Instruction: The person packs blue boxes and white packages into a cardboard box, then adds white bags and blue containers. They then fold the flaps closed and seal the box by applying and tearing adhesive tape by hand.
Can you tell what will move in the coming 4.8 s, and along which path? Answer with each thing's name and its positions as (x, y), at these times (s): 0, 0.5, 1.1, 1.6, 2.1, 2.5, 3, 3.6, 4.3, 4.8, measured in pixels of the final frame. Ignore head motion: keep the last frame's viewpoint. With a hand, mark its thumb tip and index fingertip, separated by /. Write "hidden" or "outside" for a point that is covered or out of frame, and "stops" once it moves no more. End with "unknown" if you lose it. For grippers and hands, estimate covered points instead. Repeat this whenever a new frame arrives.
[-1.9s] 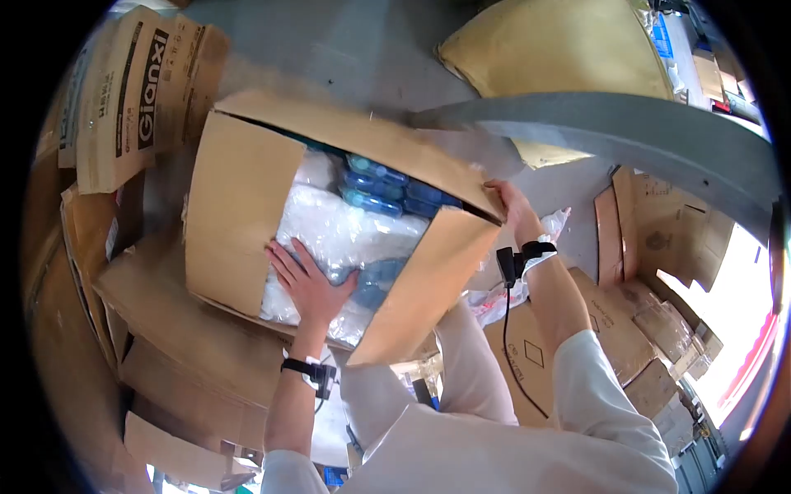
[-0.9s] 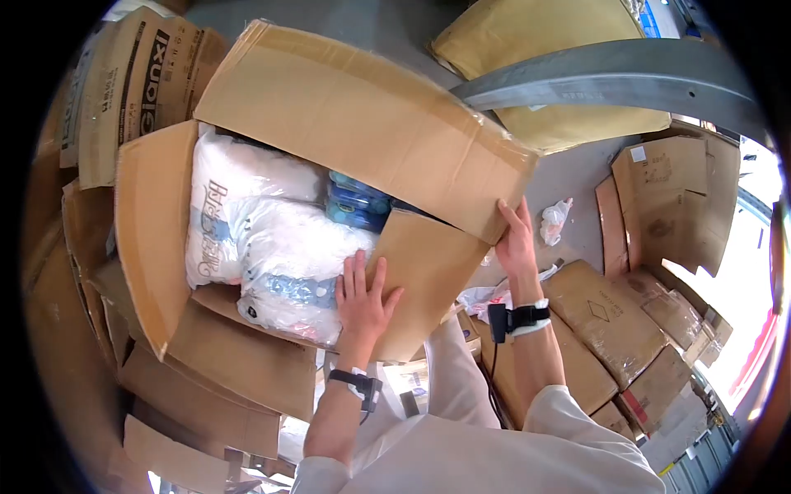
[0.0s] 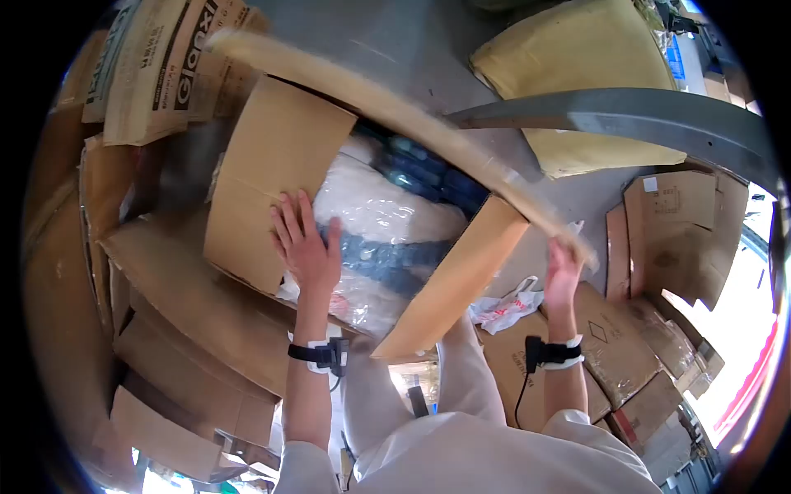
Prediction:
cardboard box of wrapped packages: (368, 216) (367, 223) (359, 221) (365, 227) (319, 225) (317, 223) (320, 214) (322, 211) (320, 207) (319, 204)
long strip of packing tape: hidden hidden hidden hidden hidden (312, 207) (312, 200) (306, 193) (274, 187) (268, 191)
left hand: (335, 221)/(302, 194) (453, 268)/(438, 203) (331, 189)/(310, 165) (337, 198)/(304, 170) (300, 205)/(280, 177) (215, 174)/(219, 176) (220, 166)/(226, 169) (223, 149)/(236, 164) (222, 142)/(229, 156) (224, 149)/(235, 161)
right hand: (553, 248)/(558, 231) (540, 256)/(543, 232) (548, 292)/(543, 249) (476, 292)/(475, 264) (366, 197)/(353, 163) (370, 199)/(356, 162) stops

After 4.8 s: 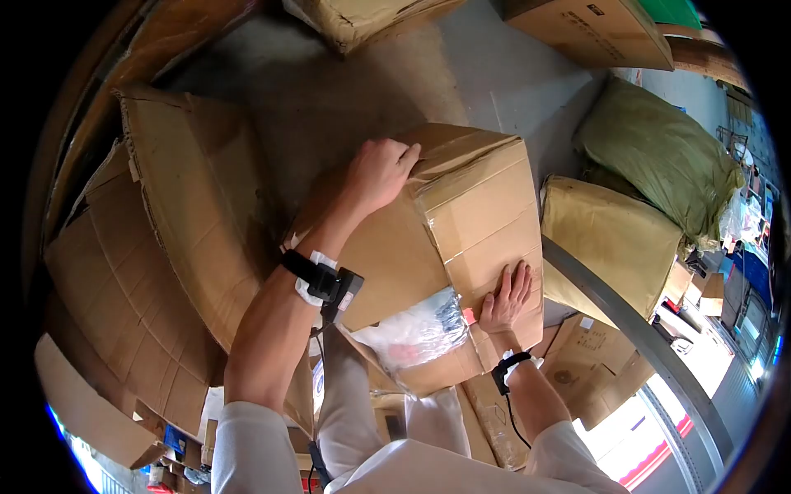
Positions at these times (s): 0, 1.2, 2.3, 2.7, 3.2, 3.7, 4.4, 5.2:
long strip of packing tape: (441, 243) (463, 273) (458, 269) (466, 269) (471, 266) (469, 256) (471, 269) (497, 345)
left hand: (417, 149)/(404, 165) (405, 177)/(411, 161) (425, 212)/(417, 199) (437, 216)/(437, 214) (439, 217)/(437, 205) (442, 219)/(454, 216) (460, 243)/(474, 239) (500, 381)/(509, 371)
right hand: (489, 292)/(508, 265) (492, 294)/(508, 265) (472, 312)/(481, 283) (462, 308)/(470, 280) (461, 307)/(467, 278) (459, 306)/(465, 277) (455, 304)/(463, 274) (489, 355)/(489, 347)

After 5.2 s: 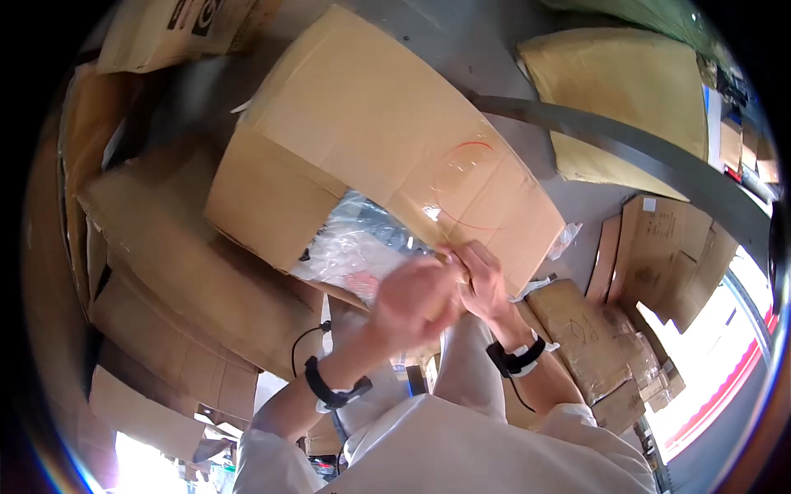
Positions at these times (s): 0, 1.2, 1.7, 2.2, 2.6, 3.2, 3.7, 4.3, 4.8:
cardboard box of wrapped packages: (377, 179) (402, 218) (417, 206) (412, 214) (419, 217) (429, 222) stops
long strip of packing tape: (441, 241) (518, 278) (531, 277) (520, 289) (546, 310) (529, 344) (534, 344) (522, 367) (525, 315)
short torn piece of brown tape: hidden (483, 197) (494, 188) (484, 193) (530, 219) (553, 208) stops
left hand: (450, 291)/(454, 273) (387, 178)/(381, 160) (452, 166)/(450, 133) (448, 164)/(441, 131) (454, 167)/(448, 135) (457, 156)/(454, 126) (417, 157)/(396, 135) (534, 314)/(532, 302) (495, 352)/(493, 347)
right hand: (451, 258)/(444, 247) (561, 344)/(555, 324) (579, 331)/(572, 319) (576, 301)/(567, 327) (608, 343)/(593, 370) (620, 412)/(608, 423) (569, 391)/(571, 385) (540, 373)/(536, 369) (556, 284)/(538, 291)

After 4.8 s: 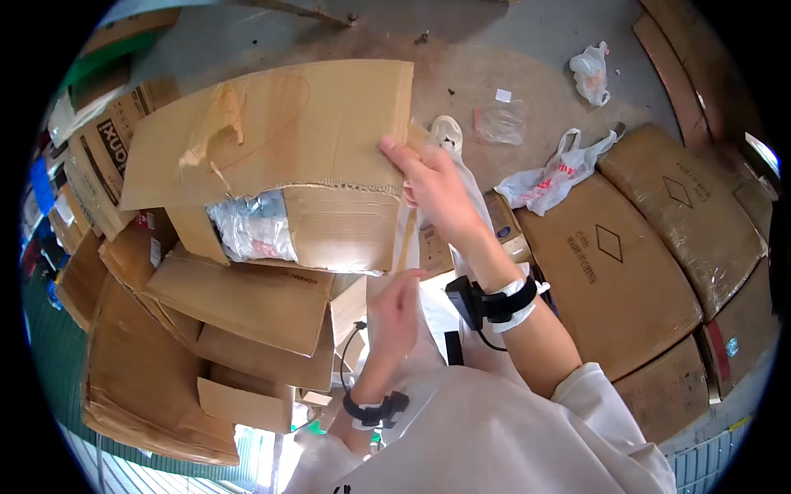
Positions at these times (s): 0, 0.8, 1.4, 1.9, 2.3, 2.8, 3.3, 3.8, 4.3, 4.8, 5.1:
long strip of packing tape: (408, 212) (447, 236) (479, 237) (480, 254) (482, 241) (479, 251) (418, 187) (465, 258) (494, 244) (279, 140) (232, 109)
left hand: (408, 279)/(415, 271) (383, 251)/(420, 232) (410, 235)/(437, 220) (459, 236)/(461, 232) (463, 236)/(463, 233) (466, 232)/(461, 232) (399, 202)/(385, 192) (386, 198)/(382, 194) (289, 167)/(272, 169) (328, 181)/(337, 185) (328, 181)/(339, 189)
right hand: (388, 145)/(383, 170) (439, 248)/(445, 230) (472, 231)/(469, 228) (475, 233)/(465, 221) (475, 234)/(474, 246) (474, 232)/(469, 233) (421, 193)/(426, 190) (472, 235)/(465, 229) (487, 197)/(483, 200) (271, 176)/(271, 128) (228, 116)/(236, 98)

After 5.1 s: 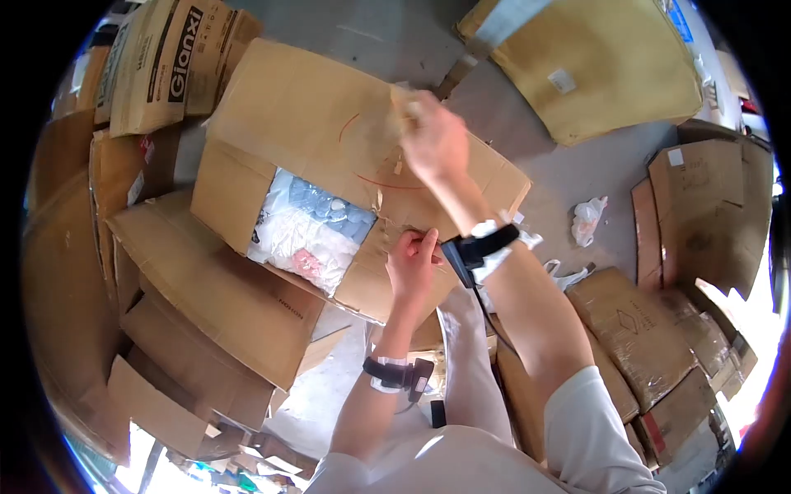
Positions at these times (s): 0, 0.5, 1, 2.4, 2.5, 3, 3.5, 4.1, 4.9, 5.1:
cardboard box of wrapped packages: (352, 188) (334, 180) (282, 113) (341, 160) (335, 164) (340, 184) (340, 184) (340, 184) (320, 236) (309, 253)
long strip of packing tape: (404, 117) (431, 112) (420, 57) (554, 174) (480, 155) (380, 261) (375, 354) (421, 330) (340, 329) (326, 329)
short torn piece of brown tape: (393, 130) (392, 107) (404, 94) hidden hidden hidden hidden hidden hidden hidden
left hand: (433, 232)/(432, 243) (433, 239)/(429, 256) (343, 43)/(343, 48) (380, 104)/(362, 82) (381, 98)/(356, 76) (350, 240)/(360, 239) (355, 315)/(357, 311) (364, 338)/(366, 327) (328, 333)/(327, 329) (319, 350)/(318, 346)
right hand: (399, 120)/(412, 111) (444, 111)/(431, 89) (406, 72)/(399, 81) (559, 171)/(538, 163) (522, 115)/(496, 113) (405, 249)/(396, 229) (358, 374)/(348, 326) (418, 330)/(413, 322) (339, 333)/(338, 325) (319, 330)/(310, 305)

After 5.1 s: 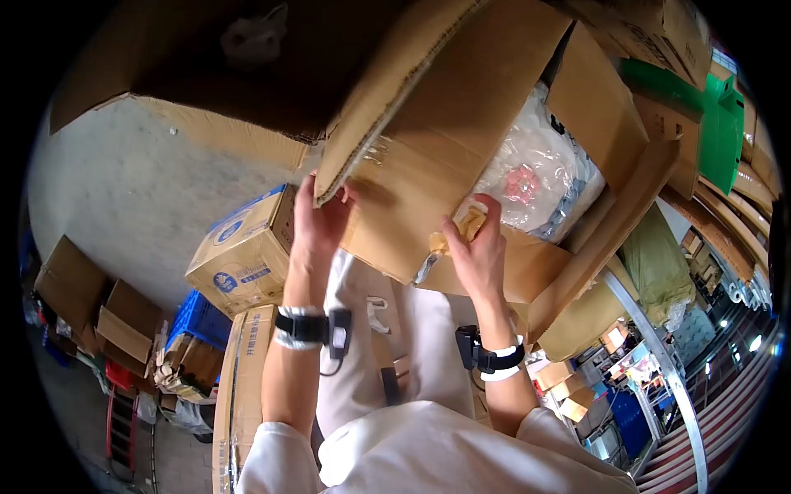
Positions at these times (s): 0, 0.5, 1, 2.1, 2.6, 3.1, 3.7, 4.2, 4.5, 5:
cardboard box of wrapped packages: (501, 167) (554, 166) (590, 193) (565, 190) (583, 201) (569, 184) (545, 178) (527, 175) stops
long strip of packing tape: (459, 231) (509, 204) (561, 287) (549, 259) (598, 196) (590, 208) (593, 210) (588, 215) (587, 208) (585, 207)
strip of clear packing tape: hidden hidden (590, 167) (590, 167) (563, 127) (578, 85) (437, 183) (394, 152) (409, 168) (463, 146)
left hand: (315, 172)/(330, 174) (429, 309)/(443, 328) (611, 350)/(609, 368) (499, 303)/(490, 275) (655, 130)/(650, 127) (683, 108)/(661, 101) (446, 186)/(424, 166) (322, 168)/(312, 186) (356, 196)/(350, 184) (471, 112)/(453, 128)
right hand: (449, 218)/(477, 197) (489, 200)/(498, 189) (549, 279)/(559, 248) (540, 257)/(537, 259) (602, 197)/(593, 188) (590, 197)/(580, 197) (585, 194)/(577, 190) (581, 191)/(580, 188) (577, 187)/(577, 185) (576, 187)/(579, 187)

